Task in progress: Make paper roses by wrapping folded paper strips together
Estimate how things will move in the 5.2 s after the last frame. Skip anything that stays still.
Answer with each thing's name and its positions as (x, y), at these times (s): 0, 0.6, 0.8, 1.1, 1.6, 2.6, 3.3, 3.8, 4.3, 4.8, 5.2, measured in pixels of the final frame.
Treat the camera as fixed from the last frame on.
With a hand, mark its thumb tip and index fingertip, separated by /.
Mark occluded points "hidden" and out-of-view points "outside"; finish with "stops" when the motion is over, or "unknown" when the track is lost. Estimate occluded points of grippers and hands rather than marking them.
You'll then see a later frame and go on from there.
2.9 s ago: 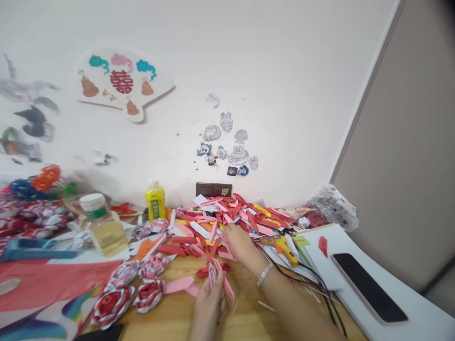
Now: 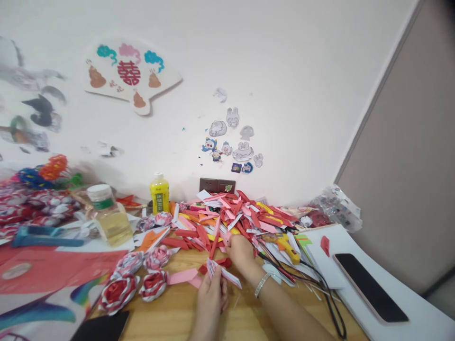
folded pink paper strip: (223, 244) (225, 266) (225, 267) (227, 269) (233, 278) (234, 280) (233, 279) (228, 276) (230, 278) (234, 282) (235, 284)
folded white paper strip: hidden hidden hidden hidden hidden hidden (233, 248) (227, 263) (225, 267) (230, 272) (235, 279)
right hand: (227, 249)/(228, 247) (232, 273)/(223, 271) (229, 272)/(222, 275) (230, 275)/(223, 280) (233, 274)/(229, 284) (210, 237)/(211, 229) (235, 262)/(229, 253) (237, 273)/(230, 277) (237, 276)/(233, 286) (240, 281)/(238, 287) (236, 281)/(231, 284)

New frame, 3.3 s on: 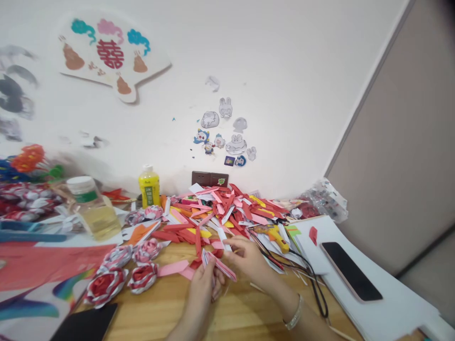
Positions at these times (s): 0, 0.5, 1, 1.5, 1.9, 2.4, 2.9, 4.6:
folded white paper strip: (224, 240) (217, 254) (216, 258) (221, 263) (226, 269) (222, 270) (217, 278) (225, 274)
left hand: (216, 254)/(222, 280) (216, 255)/(221, 279) (215, 255)/(221, 274) (218, 255)/(221, 281) (218, 255)/(221, 281) (214, 252)/(214, 267) (218, 251)/(214, 245) (223, 255)/(217, 255)
right hand: (226, 253)/(220, 244) (227, 263)/(220, 267) (227, 266)/(223, 276) (230, 270)/(228, 276) (226, 271)/(221, 274) (218, 291)/(208, 273) (215, 301)/(209, 273) (222, 276)/(219, 284)

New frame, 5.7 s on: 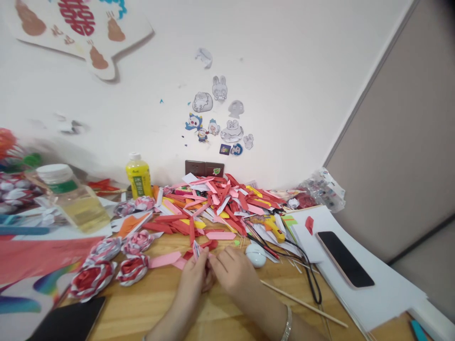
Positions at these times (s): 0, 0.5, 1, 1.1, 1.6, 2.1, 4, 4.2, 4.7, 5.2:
pink and white paper rose in progress: (198, 252) (202, 251) (208, 253) (222, 257) (223, 258) (226, 256) (193, 253) (191, 251) stops
folded pink paper strip: (180, 263) (180, 263) (180, 263) (180, 263) (180, 263) (180, 263) (207, 251) (203, 257) (198, 262) (203, 261)
left hand: (212, 245)/(207, 271) (206, 245)/(220, 245) (223, 258)/(224, 270) (229, 263)/(228, 276) (230, 264)/(234, 262) (229, 263)/(233, 255) (209, 245)/(204, 258) (203, 244)/(201, 263) (200, 243)/(197, 260) (201, 242)/(201, 259)
right hand: (213, 261)/(210, 260) (213, 265)/(202, 267) (218, 258)/(214, 253) (216, 261)/(219, 263) (222, 257)/(226, 264) (224, 253)/(225, 261) (212, 256)/(206, 251) (213, 260)/(205, 250) (213, 266)/(203, 255) (205, 218)/(205, 223)

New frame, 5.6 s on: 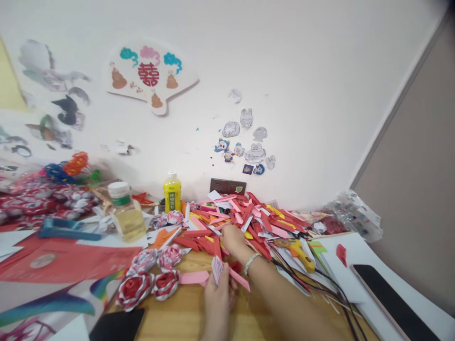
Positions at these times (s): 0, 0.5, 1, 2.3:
folded white paper strip: hidden (231, 254) (229, 272) (232, 265)
right hand: (219, 234)/(222, 232) (238, 261)/(235, 262) (236, 282)/(229, 278) (241, 277)/(235, 277)

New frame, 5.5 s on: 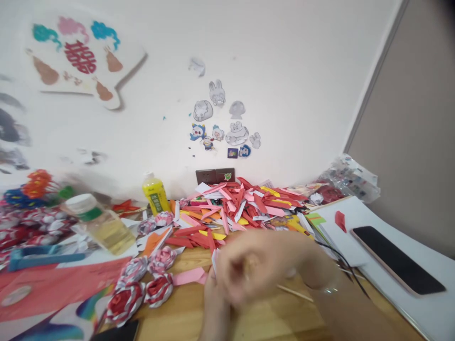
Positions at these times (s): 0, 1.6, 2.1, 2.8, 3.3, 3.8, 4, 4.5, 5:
folded white paper strip: hidden hidden hidden hidden hidden (226, 229) (223, 256) (221, 271) (224, 270)
left hand: (231, 258)/(229, 272) (225, 255)/(230, 274) (225, 254)/(230, 270) (229, 255)/(234, 262) (228, 255)/(233, 262) (229, 255)/(231, 266) (228, 258)/(229, 270) (233, 264)/(229, 272) (230, 261)/(229, 275)
right hand: (206, 252)/(199, 242) (233, 262)/(225, 262) (215, 211)/(214, 208) (220, 216)/(221, 209) (219, 220)/(222, 213) (233, 234)/(227, 229) (235, 260)/(224, 256) (231, 278)/(224, 271) (232, 276)/(231, 280)

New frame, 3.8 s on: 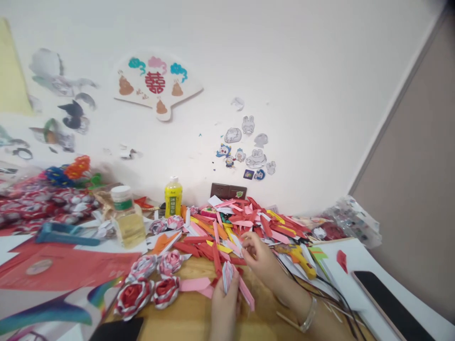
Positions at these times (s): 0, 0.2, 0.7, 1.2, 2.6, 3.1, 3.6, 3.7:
folded white paper strip: (238, 243) (233, 269) (230, 283) (233, 283) (235, 289) (245, 298) (242, 292) (240, 286)
left hand: (241, 268)/(238, 282) (241, 270)/(236, 285) (241, 279)/(235, 287) (240, 276)/(235, 290) (240, 272)/(236, 283) (247, 274)/(242, 279) (245, 279)/(242, 283) (243, 278)/(240, 283)
right hand: (244, 249)/(239, 243) (244, 276)/(234, 269) (240, 292)/(233, 284) (240, 291)/(239, 295) (241, 310)/(240, 317) (246, 291)/(240, 274) (248, 294)/(239, 288) (247, 301)/(236, 285)

